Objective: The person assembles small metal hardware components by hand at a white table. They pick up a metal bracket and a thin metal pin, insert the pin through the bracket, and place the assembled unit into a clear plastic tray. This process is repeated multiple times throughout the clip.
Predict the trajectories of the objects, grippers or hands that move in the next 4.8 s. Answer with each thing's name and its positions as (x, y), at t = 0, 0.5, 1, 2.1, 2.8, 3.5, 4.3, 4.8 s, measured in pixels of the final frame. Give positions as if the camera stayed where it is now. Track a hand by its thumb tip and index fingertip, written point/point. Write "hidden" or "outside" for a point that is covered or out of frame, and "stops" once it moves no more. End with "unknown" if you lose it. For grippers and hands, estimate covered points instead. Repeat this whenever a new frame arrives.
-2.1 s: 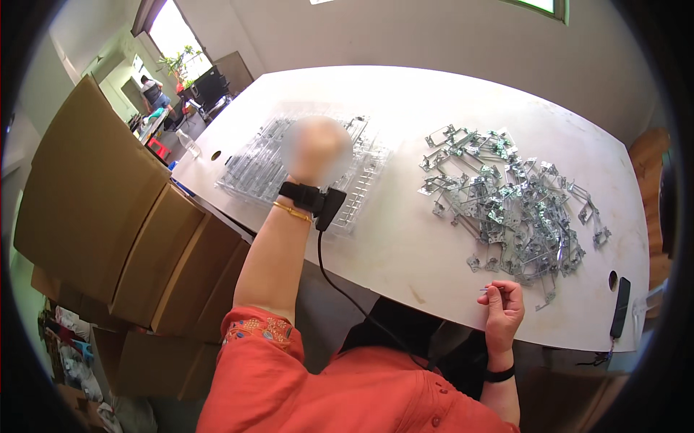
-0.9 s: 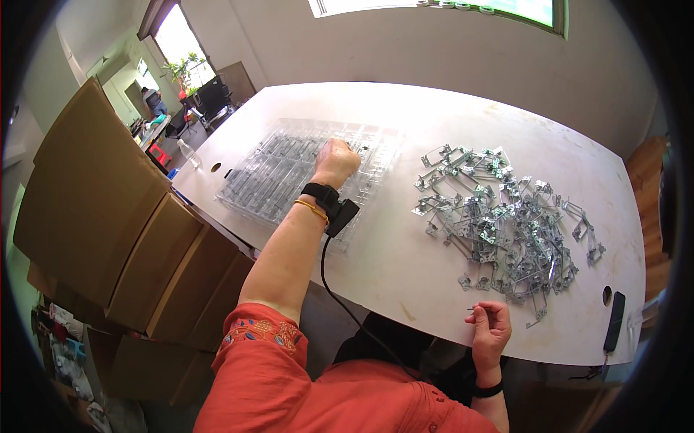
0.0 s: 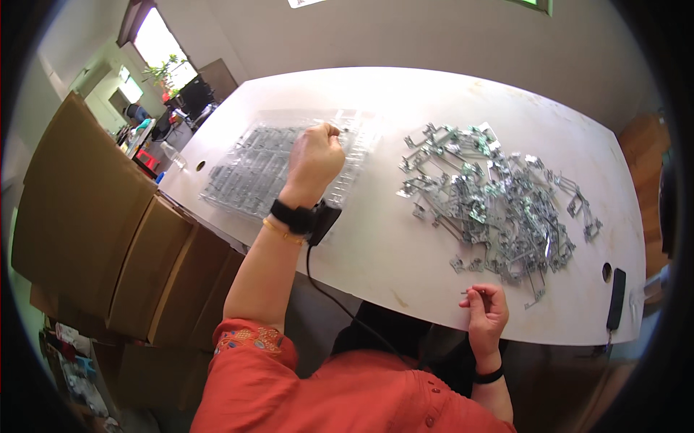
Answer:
thin metal pin: (465, 292) (467, 302) (544, 320) (545, 311) (544, 311) (544, 310) (545, 312) (547, 316)
left hand: (335, 138)/(338, 135) (422, 273)/(422, 247) (409, 286)/(409, 255) (411, 279)/(410, 251) (409, 276)/(409, 248) (413, 275)/(412, 248) (438, 290)/(439, 262) (458, 295)/(460, 257)
right hand: (472, 292)/(474, 288) (472, 302)/(476, 298) (545, 319)/(546, 317) (543, 312)/(547, 314) (544, 312)/(547, 315) (543, 311)/(546, 313) (551, 310)/(552, 312) (552, 315)/(553, 314)

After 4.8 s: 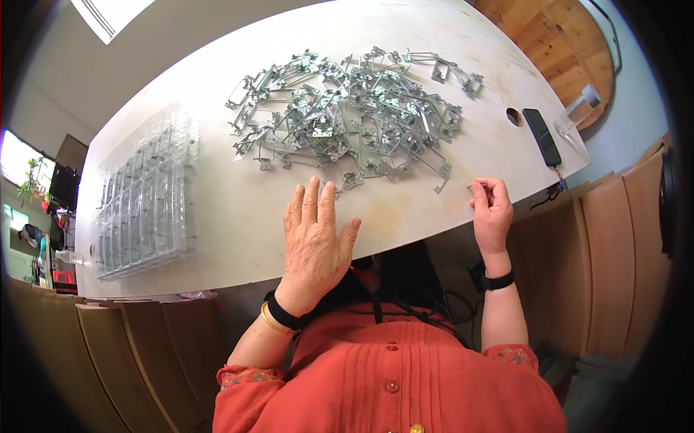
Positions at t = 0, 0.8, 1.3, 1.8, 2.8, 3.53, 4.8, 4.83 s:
metal wire bracket with end plates: hidden (249, 142) (255, 130) (242, 135) (286, 144) (301, 146) stops
left hand: (351, 222)/(328, 185) (253, 152)/(241, 144) (256, 142)/(254, 141) (238, 140)/(232, 135) (291, 154)/(289, 156) (304, 172)/(305, 167) (304, 165)/(307, 164) (305, 166)/(307, 165)

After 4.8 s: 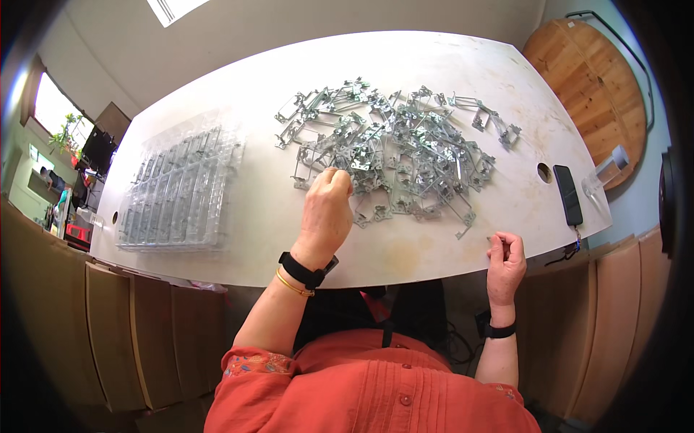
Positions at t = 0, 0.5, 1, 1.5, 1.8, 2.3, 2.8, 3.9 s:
thin metal pin: (490, 238) (492, 239) (495, 237) (498, 235) (500, 234) (502, 233) (505, 232) (388, 244)
metal wire bracket with end plates: (347, 173) (343, 193) (336, 243) (319, 247) (319, 247) (319, 247) (329, 239) (346, 247)
left hand: (342, 191)/(345, 191) (351, 210)/(350, 212) (313, 226)/(310, 228) (397, 321)/(411, 292) (451, 408)/(485, 383) (442, 295)/(454, 270) (347, 255)/(340, 243) (317, 244)/(332, 244)
right hand: (495, 237)/(497, 237) (497, 236)/(498, 237) (500, 235)/(500, 235) (505, 232)/(507, 232) (507, 230)/(507, 231) (509, 231)/(510, 229) (510, 231)/(510, 229) (393, 245)/(393, 240)

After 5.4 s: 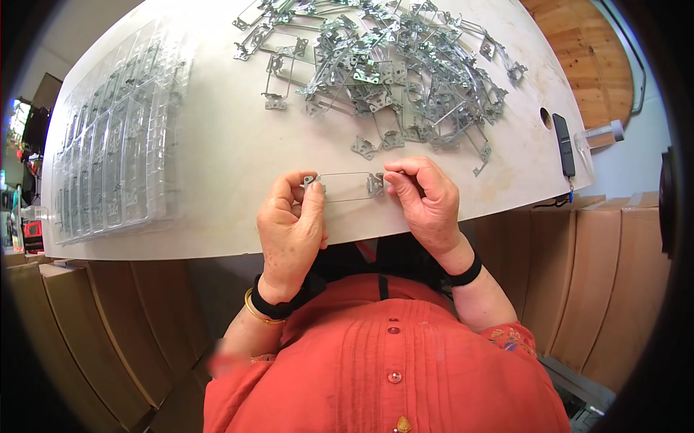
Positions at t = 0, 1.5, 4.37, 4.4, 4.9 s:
thin metal pin: (388, 178) (383, 184) (390, 179) (389, 179) (379, 191)
left hand: (318, 185)/(315, 176) (316, 184)/(314, 176) (314, 180)/(316, 172) (314, 183)/(317, 173) (318, 174)/(312, 157)
right hand: (391, 176)/(391, 168) (391, 191)/(388, 180) (391, 184)/(398, 178) (392, 184)/(397, 178) (383, 197)/(390, 189)

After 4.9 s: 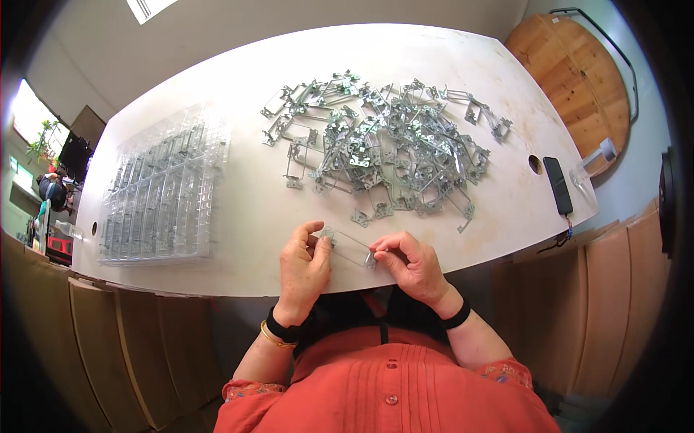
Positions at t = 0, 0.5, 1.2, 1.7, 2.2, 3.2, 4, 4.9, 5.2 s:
thin metal pin: (374, 251) (369, 257) (376, 253) (386, 244) (388, 239) (391, 242) (412, 252) (390, 242) (381, 242)
left hand: (327, 239)/(323, 226) (349, 239)/(338, 223) (338, 245)/(338, 231) (360, 252)/(351, 231) (369, 261)/(351, 232) (354, 260)/(343, 232) (359, 268)/(345, 238) (349, 261)/(338, 233) (343, 258)/(332, 232)
right hand: (377, 256)/(383, 249) (374, 264)/(378, 256) (384, 253)/(385, 249) (392, 244)/(393, 243) (396, 235)/(397, 234) (396, 240)/(398, 240) (420, 249)/(417, 246) (396, 242)/(395, 239) (387, 243)/(386, 239)

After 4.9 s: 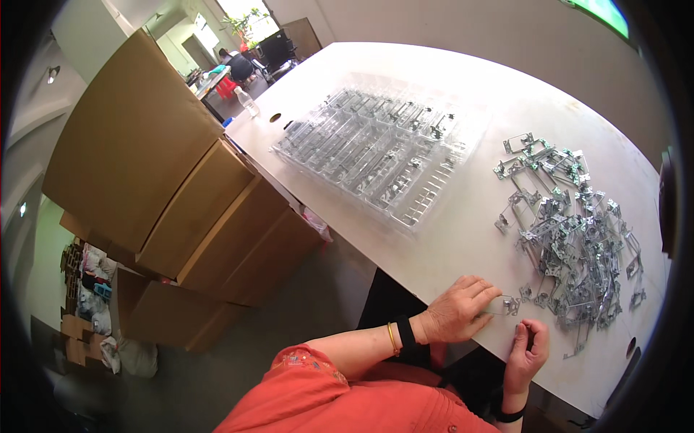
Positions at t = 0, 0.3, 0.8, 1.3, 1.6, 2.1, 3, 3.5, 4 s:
thin metal pin: (518, 325) (517, 321) (518, 322) (537, 316) (537, 311) (525, 307) (516, 305) stops
right hand: (522, 328)/(523, 326) (519, 324)/(521, 321) (522, 326)/(523, 323) (542, 319)/(543, 313) (541, 316)/(543, 307) (528, 311)/(532, 305) (518, 309)/(523, 305) stops

